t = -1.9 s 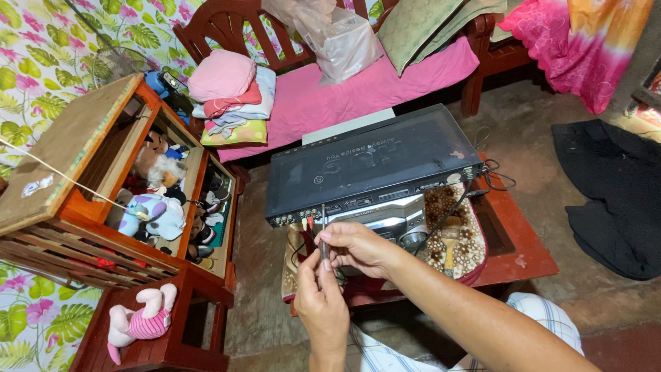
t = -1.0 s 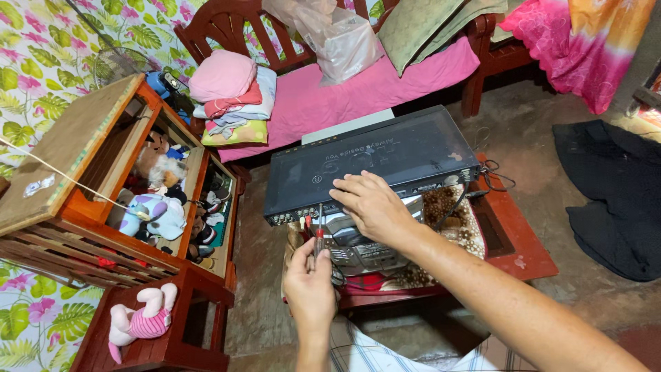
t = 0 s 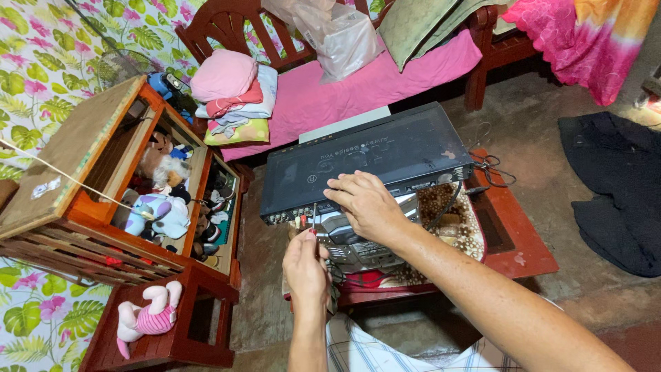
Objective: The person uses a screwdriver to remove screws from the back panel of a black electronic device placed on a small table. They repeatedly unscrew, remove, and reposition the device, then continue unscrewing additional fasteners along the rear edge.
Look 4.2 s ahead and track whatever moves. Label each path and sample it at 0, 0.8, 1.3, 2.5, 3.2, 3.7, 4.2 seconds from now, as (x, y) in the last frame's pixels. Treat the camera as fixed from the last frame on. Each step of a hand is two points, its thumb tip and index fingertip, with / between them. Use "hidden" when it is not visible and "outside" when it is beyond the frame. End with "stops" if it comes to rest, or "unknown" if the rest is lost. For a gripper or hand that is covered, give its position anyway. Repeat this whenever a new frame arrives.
red-handled screwdriver: (313, 231) (322, 218) (341, 216) (331, 224) stops
left hand: (311, 234)/(318, 229) (322, 232)/(318, 217) (339, 225)/(339, 215) (334, 234)/(326, 217) (333, 232)/(325, 216) (329, 222)/(322, 212) (331, 225)/(327, 215)
right hand: (347, 209)/(328, 192) (354, 206)/(337, 189) (380, 199)/(362, 183) (362, 205)/(345, 189) stops

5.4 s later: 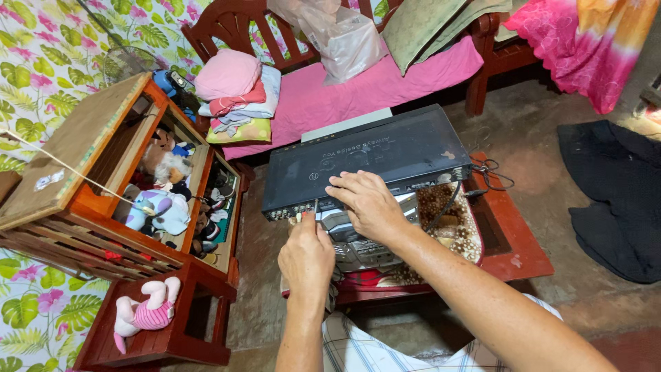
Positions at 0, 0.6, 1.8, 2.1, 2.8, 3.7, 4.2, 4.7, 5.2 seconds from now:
red-handled screwdriver: (315, 219) (330, 248) (409, 160) (409, 165) (425, 268) (437, 278) (435, 301) (440, 320) (444, 309)
left hand: (318, 225)/(313, 213) (347, 247)/(332, 230) (410, 169)/(402, 160) (406, 173)/(402, 163) (436, 268)/(432, 257) (442, 280)/(440, 264) (437, 310)/(437, 289) (437, 330)/(446, 308) (445, 319)/(450, 285)
right hand: (350, 207)/(329, 190) (443, 172)/(442, 149) (445, 102)/(441, 97) (445, 102)/(439, 100) (502, 257)/(505, 249) (473, 253)/(467, 257) (456, 275)/(446, 278) (456, 297)/(454, 304) (455, 280)/(455, 290)

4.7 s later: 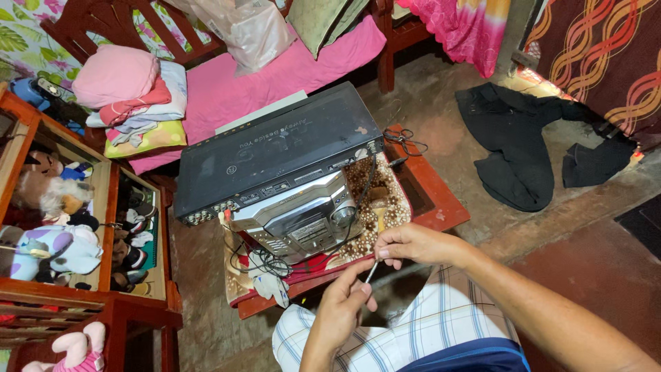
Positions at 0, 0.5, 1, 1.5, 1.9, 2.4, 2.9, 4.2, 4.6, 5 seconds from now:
red-handled screwdriver: (370, 277) (371, 265) (362, 256) (401, 200) (417, 181) (419, 186) (420, 182) (381, 192) (383, 189) (388, 186)
left hand: (367, 286)/(374, 265) (372, 274)/(373, 242) (361, 259)/(359, 230) (400, 198)/(394, 172) (417, 175)/(409, 152) (418, 175)/(408, 153) (416, 170)/(405, 150) (378, 182)/(373, 163) (377, 176)/(374, 160) (382, 174)/(378, 156)
right hand: (381, 253)/(381, 260) (377, 237)/(379, 247) (390, 180)/(388, 191) (392, 115)/(389, 123) (395, 111)/(387, 121) (400, 126)/(391, 134) (397, 129)/(389, 138) (351, 114)/(356, 104) (353, 112)/(358, 103) (357, 109)/(362, 101)

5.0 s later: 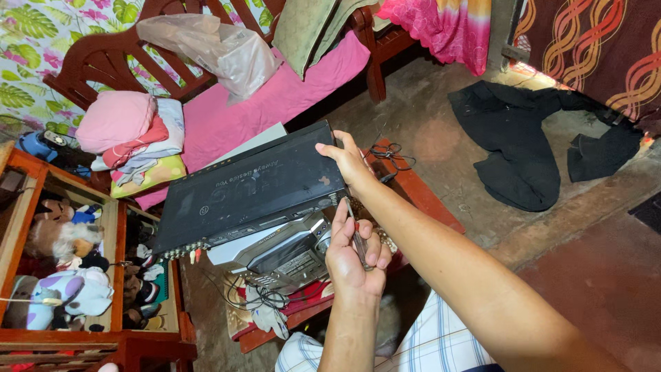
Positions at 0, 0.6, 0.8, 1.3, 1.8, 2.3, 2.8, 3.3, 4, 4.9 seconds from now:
left hand: (346, 220)/(345, 197) (353, 217)/(350, 195) (350, 216)/(349, 195) (355, 218)/(358, 205) (345, 221)/(351, 212) (339, 222)/(350, 218) (337, 223)/(352, 216) (342, 218)/(350, 213) stops

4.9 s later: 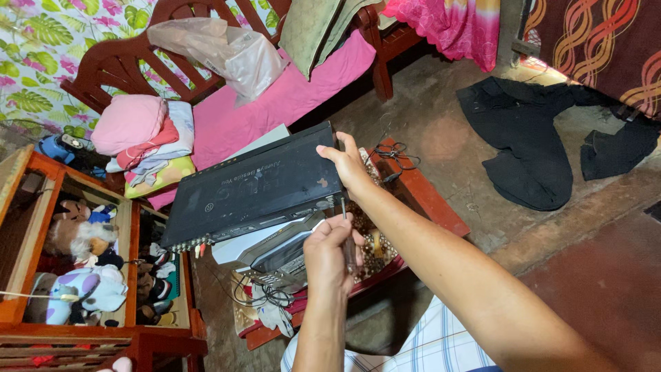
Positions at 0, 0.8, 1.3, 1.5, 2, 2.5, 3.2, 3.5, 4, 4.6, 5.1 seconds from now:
red-handled screwdriver: (346, 234) (346, 241) (350, 234) (350, 229) (349, 234) (320, 242) (187, 366) outside outside (281, 358) (284, 358)
brown floral mat with red trim: (375, 246) (375, 246) (375, 246) (375, 246) (375, 246) (375, 246) (375, 246) (375, 246) (375, 246) (341, 252) (341, 244)
left hand: (347, 218)/(351, 213) (339, 225)/(338, 227) (345, 258)/(364, 251) (358, 255)/(346, 249) (359, 259)/(346, 248) (312, 276)/(312, 251) (206, 352)/(205, 349) outside (267, 363)/(266, 360) (299, 350)/(298, 346) (301, 350)/(301, 347)
right hand: (321, 148)/(335, 133) (348, 220)/(345, 229) (349, 216)/(345, 227) (346, 231)/(347, 239) (355, 226)/(345, 236) (347, 197)/(343, 185) (307, 169)/(309, 165) (343, 173)/(340, 178) (399, 243)/(396, 247) (375, 281)/(388, 252) (357, 278)/(355, 247)

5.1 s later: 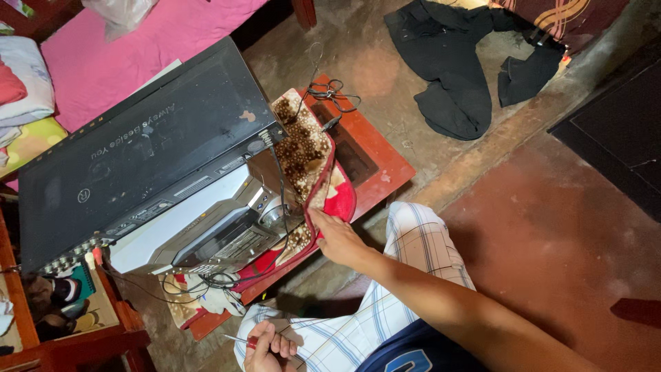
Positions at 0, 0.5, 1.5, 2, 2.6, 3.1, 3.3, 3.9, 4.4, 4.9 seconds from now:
red-handled screwdriver: (251, 342) (259, 334) (260, 317) (292, 338) (265, 319) (263, 298) (263, 302) (293, 276) (321, 252) (362, 154)
brown floral mat with red trim: (299, 212) (300, 211) (286, 219) stops
left hand: (269, 328)/(268, 325) (277, 321)/(276, 317) (278, 305)/(278, 305) (309, 327)/(308, 325) (247, 295)/(262, 289) (249, 277)/(259, 264) (248, 276)/(253, 262) (243, 260)/(247, 253) (334, 252)/(341, 249) (360, 155)/(360, 154)
right hand: (319, 241)/(311, 207) (326, 214)/(329, 193) (386, 190)/(375, 179) (433, 215)/(426, 197) (402, 207)/(410, 180) (384, 192)/(398, 168) (384, 192)/(397, 170) (368, 214)/(381, 189) (373, 198)/(376, 181) (393, 142)/(391, 142)

